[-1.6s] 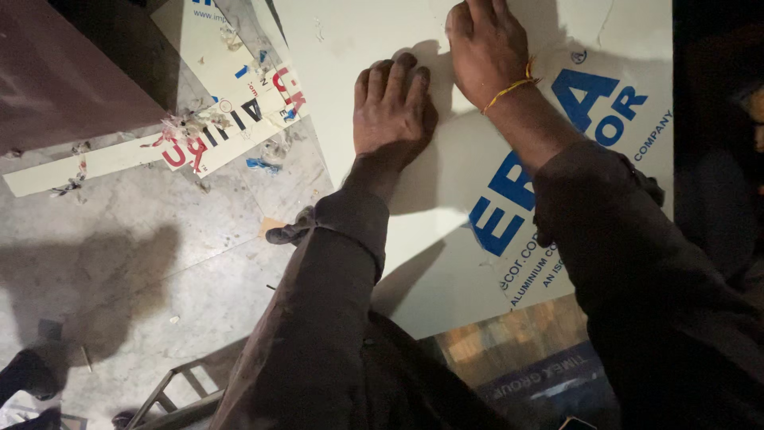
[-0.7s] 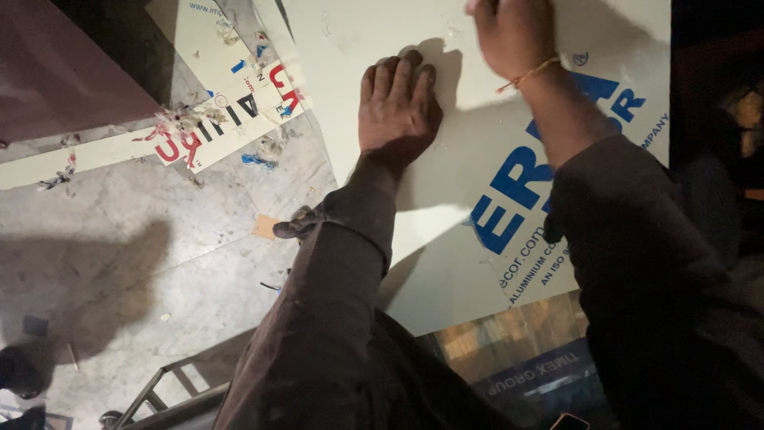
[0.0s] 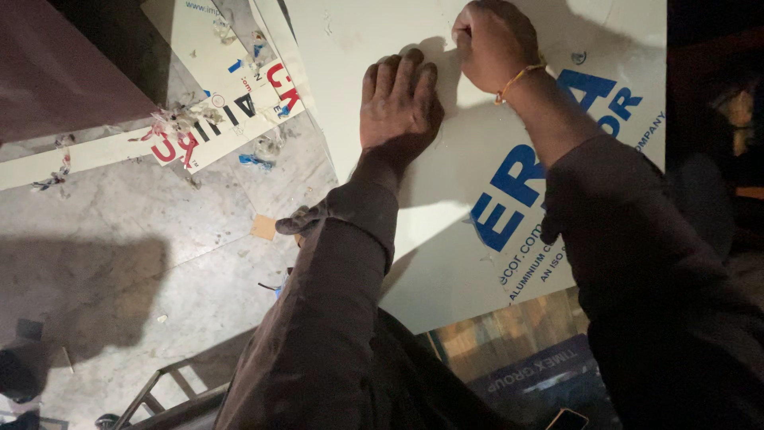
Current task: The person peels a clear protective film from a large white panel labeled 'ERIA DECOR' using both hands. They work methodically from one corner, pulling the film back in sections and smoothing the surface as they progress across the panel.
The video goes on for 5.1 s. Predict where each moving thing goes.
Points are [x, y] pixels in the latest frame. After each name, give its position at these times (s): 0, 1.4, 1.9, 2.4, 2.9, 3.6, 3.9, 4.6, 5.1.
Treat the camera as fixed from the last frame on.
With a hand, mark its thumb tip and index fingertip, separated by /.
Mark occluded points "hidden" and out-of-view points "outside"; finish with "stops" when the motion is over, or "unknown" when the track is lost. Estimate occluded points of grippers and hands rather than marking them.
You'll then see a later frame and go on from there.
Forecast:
right hand: [459, 33]/[459, 37] [505, 22]/[520, 18] [460, 37]/[465, 35] [471, 34]/[475, 40] [466, 37]/[473, 37] [480, 26]/[484, 25] [466, 35]/[473, 37] [480, 32]/[484, 31] [467, 36]/[477, 37]

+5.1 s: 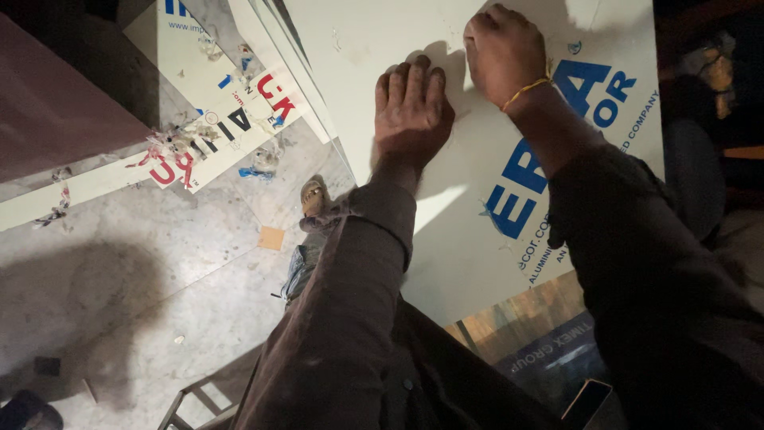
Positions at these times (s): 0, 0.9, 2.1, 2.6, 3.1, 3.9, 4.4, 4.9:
clear protective film with blue lettering: [555, 131] [551, 131] [550, 116] [551, 113] [556, 113] [556, 112] [557, 117] [554, 120]
left hand: [433, 91]/[434, 68] [436, 92]/[432, 67] [451, 33]/[463, 26] [453, 42]/[469, 33] [455, 48]/[448, 50] [432, 40]/[444, 42] [452, 59]/[465, 54] [467, 55]/[452, 43]
right hand: [468, 38]/[477, 38] [475, 41]/[475, 42] [475, 48]/[476, 42] [477, 52]/[480, 53] [487, 56]/[484, 50] [488, 42]/[485, 41] stops

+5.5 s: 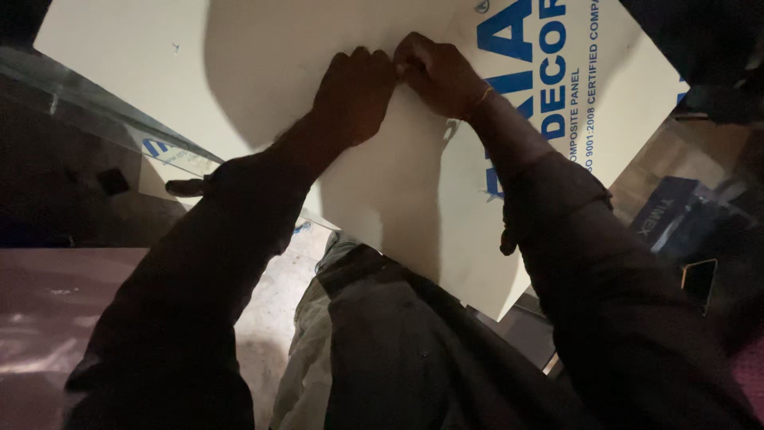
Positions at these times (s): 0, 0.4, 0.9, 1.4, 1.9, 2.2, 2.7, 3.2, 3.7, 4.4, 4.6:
clear protective film with blue lettering: [507, 90] [510, 88] [509, 87] [501, 96] [494, 103] [497, 102] [497, 103] [494, 102] [492, 97] [497, 104] [497, 107]
left hand: [371, 95]/[387, 74] [383, 90]/[396, 67] [384, 148]/[386, 128] [446, 224]/[444, 210] stops
right hand: [402, 66]/[399, 60] [399, 65]/[400, 61] [399, 94]/[391, 86] [395, 83]/[396, 85] [395, 83]/[396, 80] [389, 90]/[393, 80] [399, 91]/[390, 85] [409, 85]/[403, 79] [414, 83]/[413, 76] [403, 98]/[411, 86] [407, 102]/[407, 91]

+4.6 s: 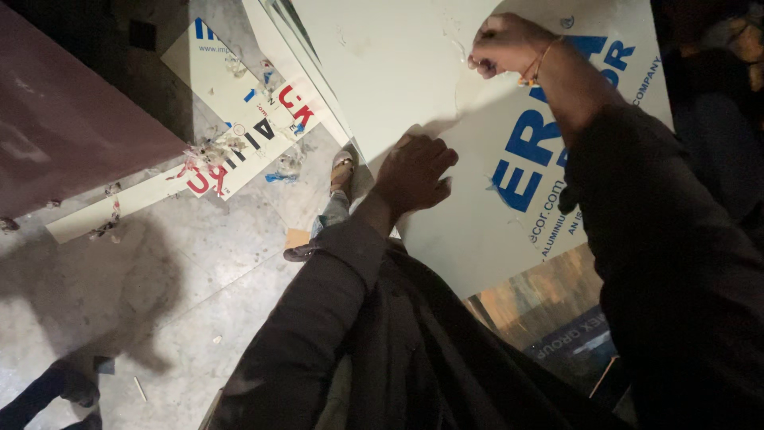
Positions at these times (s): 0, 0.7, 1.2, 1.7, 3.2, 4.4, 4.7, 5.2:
clear protective film with blue lettering: [537, 105] [539, 103] [540, 102] [537, 104] [538, 102] [542, 97] [541, 87] [538, 79]
left hand: [446, 182]/[449, 162] [445, 182]/[447, 164] [445, 183]/[448, 162] [445, 183]/[447, 162] [446, 185]/[447, 166] [448, 27]/[452, 12] [451, 25]/[443, 11] [453, 30]/outside
right hand: [469, 56]/[472, 52] [463, 49]/[469, 48] [463, 49]/[470, 44] [477, 36]/[475, 37] [469, 46]/[471, 49] [465, 59]/[472, 42] [450, 40]/[460, 5] [454, 24]/[451, 11]

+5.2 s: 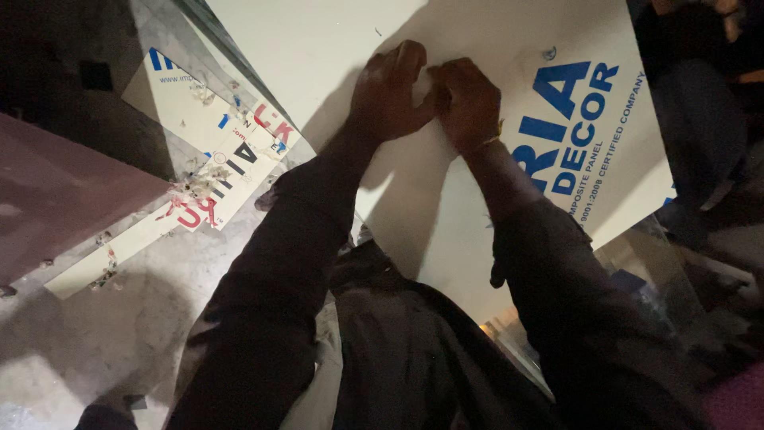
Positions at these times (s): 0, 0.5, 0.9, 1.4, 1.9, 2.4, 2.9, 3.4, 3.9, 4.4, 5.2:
clear protective film with blue lettering: [528, 131] [527, 132] [527, 132] [531, 133] [533, 134] [529, 161] [530, 165] [535, 170] [537, 172] [535, 166] [528, 152]
left hand: [435, 87]/[422, 59] [428, 71]/[427, 62] [427, 60]/[424, 56] [449, 79]/[443, 63] [473, 133]/[468, 113] [487, 227]/[476, 196] [487, 220]/[475, 197] [487, 218]/[474, 193] [486, 218]/[476, 197] [487, 221]/[476, 196] [496, 260]/[493, 238]
right hand: [436, 81]/[431, 70] [445, 69]/[443, 63] [452, 78]/[471, 46] [473, 85]/[465, 72] [468, 123]/[462, 118] [486, 122]/[476, 119] [499, 137]/[498, 132] [538, 168]/[529, 157] [567, 183]/[553, 173] [569, 195]/[562, 187] [458, 120]/[458, 115]

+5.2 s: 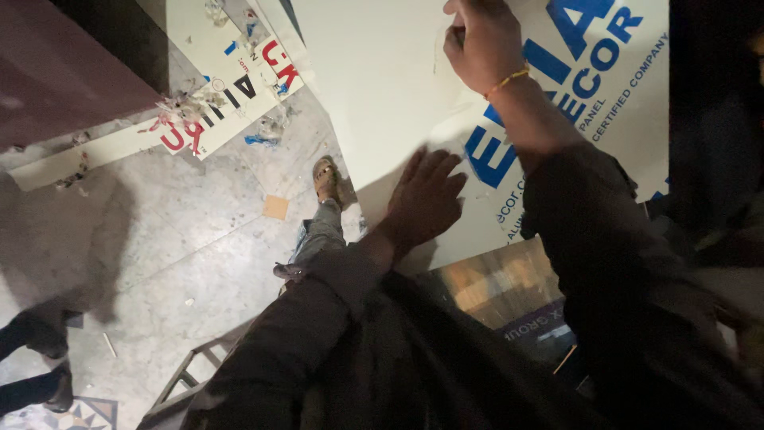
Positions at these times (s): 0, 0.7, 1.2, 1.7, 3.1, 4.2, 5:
left hand: [459, 204]/[461, 178] [460, 200]/[460, 177] [461, 202]/[461, 175] [461, 201]/[459, 175] [463, 201]/[462, 174] [441, 51]/[443, 43] [411, 51]/[430, 26]
right hand: [452, 31]/[452, 16] [453, 20]/[453, 9] [450, 7]/[456, 3] unknown

